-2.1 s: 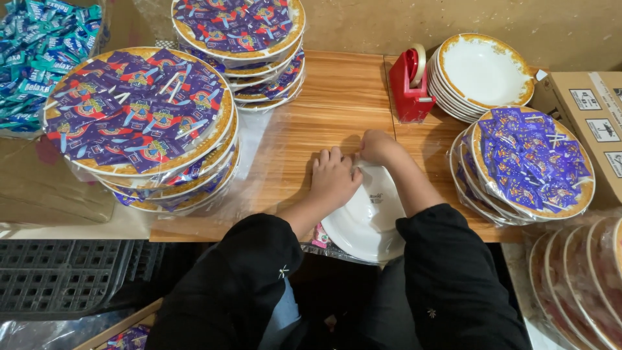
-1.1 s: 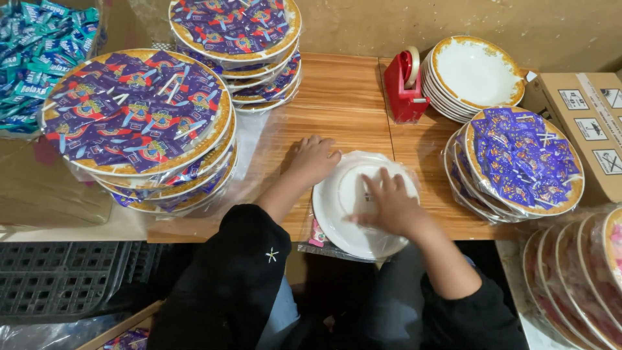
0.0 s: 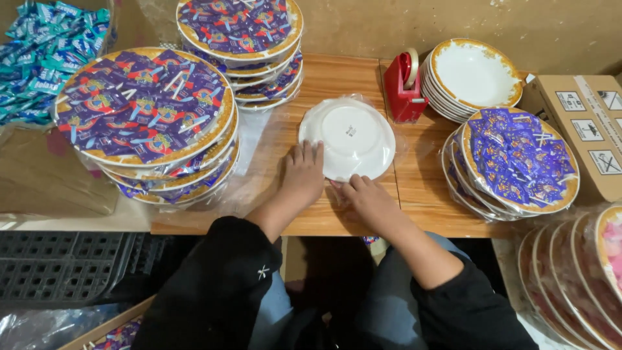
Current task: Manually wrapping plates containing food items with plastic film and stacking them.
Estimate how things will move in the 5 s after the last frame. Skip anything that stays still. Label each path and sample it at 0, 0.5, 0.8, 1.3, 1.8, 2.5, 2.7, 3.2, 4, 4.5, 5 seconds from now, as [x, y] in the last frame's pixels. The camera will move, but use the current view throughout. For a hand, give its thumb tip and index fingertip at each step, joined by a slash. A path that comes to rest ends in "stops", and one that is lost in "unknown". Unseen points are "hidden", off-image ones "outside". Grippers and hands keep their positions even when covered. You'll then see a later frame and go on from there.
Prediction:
left hand: [322, 177]/[320, 144] [330, 202]/[334, 198] [333, 196]/[339, 191] [341, 194]/[343, 188] [342, 195]/[342, 192] [342, 192]/[342, 190] [343, 190]/[343, 190] [341, 184]/[344, 175] [343, 173]/[340, 172] stops
right hand: [349, 216]/[345, 193] [352, 201]/[346, 198] [363, 184]/[361, 172] [355, 186]/[343, 154] [353, 207]/[352, 183] [353, 190]/[352, 190] [354, 190]/[352, 192] [353, 184]/[351, 182] [356, 173]/[353, 169] [355, 170]/[355, 166] [416, 118]/[412, 118]

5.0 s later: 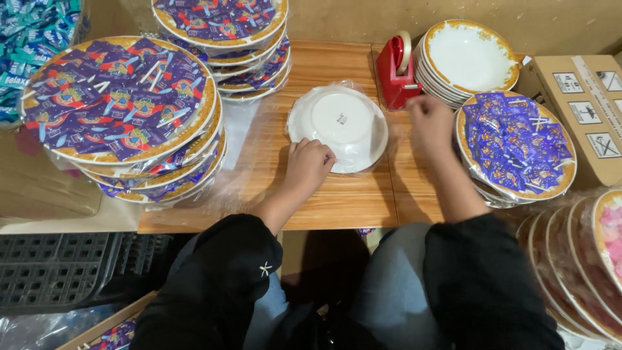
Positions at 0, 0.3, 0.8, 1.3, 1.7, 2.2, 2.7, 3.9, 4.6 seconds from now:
right hand: [409, 105]/[404, 106] [419, 80]/[417, 83] [411, 81]/[421, 83] [412, 95]/[420, 100] [409, 95]/[425, 98] [387, 118]/[385, 116] [349, 162]/[342, 158] [350, 163]/[343, 157] [340, 152]/[342, 151]

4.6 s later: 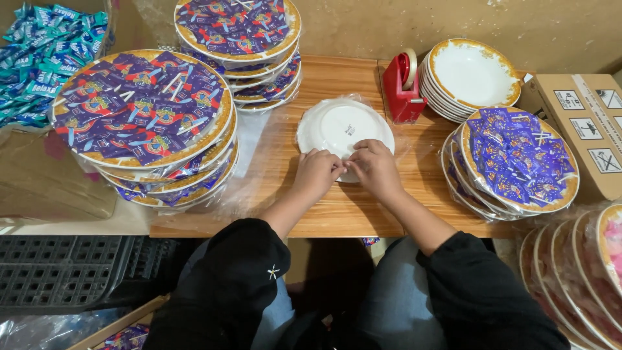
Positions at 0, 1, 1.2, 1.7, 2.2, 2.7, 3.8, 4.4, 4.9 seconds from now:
left hand: [343, 171]/[341, 170] [333, 163]/[333, 162] [330, 161]/[333, 157] [354, 186]/[363, 166] [344, 186]/[352, 158] [303, 169]/[312, 141] [342, 186]/[344, 172] [348, 191]/[346, 181] [343, 165]/[336, 168]
right hand: [348, 161]/[350, 160] [348, 156]/[348, 146] [355, 150]/[352, 143] [412, 149]/[416, 138] [402, 160]/[408, 161] [369, 189]/[372, 182] [356, 187]/[359, 180] [356, 187]/[354, 183] [353, 163]/[354, 162]

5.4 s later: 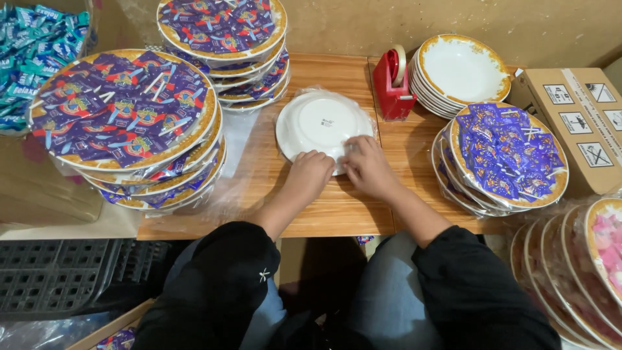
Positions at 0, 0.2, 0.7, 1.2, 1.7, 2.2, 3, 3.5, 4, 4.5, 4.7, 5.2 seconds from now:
right hand: [345, 166]/[346, 165] [347, 175]/[346, 176] [343, 163]/[343, 163] [343, 161]/[345, 162] [344, 162]/[349, 162] [418, 91]/[414, 92] [407, 108]/[408, 112] [406, 111]/[410, 116] [357, 158]/[347, 153] [349, 168]/[336, 160] [347, 169]/[336, 162] [333, 168]/[334, 161]

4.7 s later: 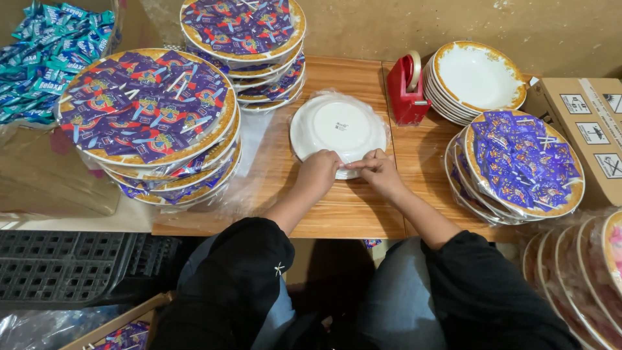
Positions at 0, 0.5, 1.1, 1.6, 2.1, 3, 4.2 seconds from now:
plastic-wrapped gold-rimmed plate of pink candies: [338, 135] [338, 134] [339, 135] [339, 135] [338, 135] [339, 134] [377, 92]
left hand: [337, 162]/[337, 169] [338, 163]/[337, 168] [338, 164]/[337, 168] [340, 166]/[337, 168] [343, 172]/[337, 168] [327, 149]/[328, 140] [332, 134]/[337, 117]
right hand: [359, 172]/[348, 165] [345, 170]/[346, 164] [344, 174]/[349, 157] [347, 161]/[350, 160] [346, 158]/[349, 159] [344, 152]/[352, 148] [392, 119]/[405, 101]

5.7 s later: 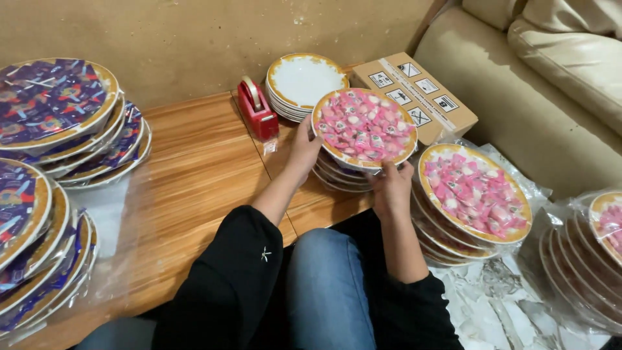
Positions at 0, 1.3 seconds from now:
left hand: [328, 141]/[315, 114] [419, 170]/[406, 154]
right hand: [385, 156]/[398, 154] [533, 220]/[519, 226]

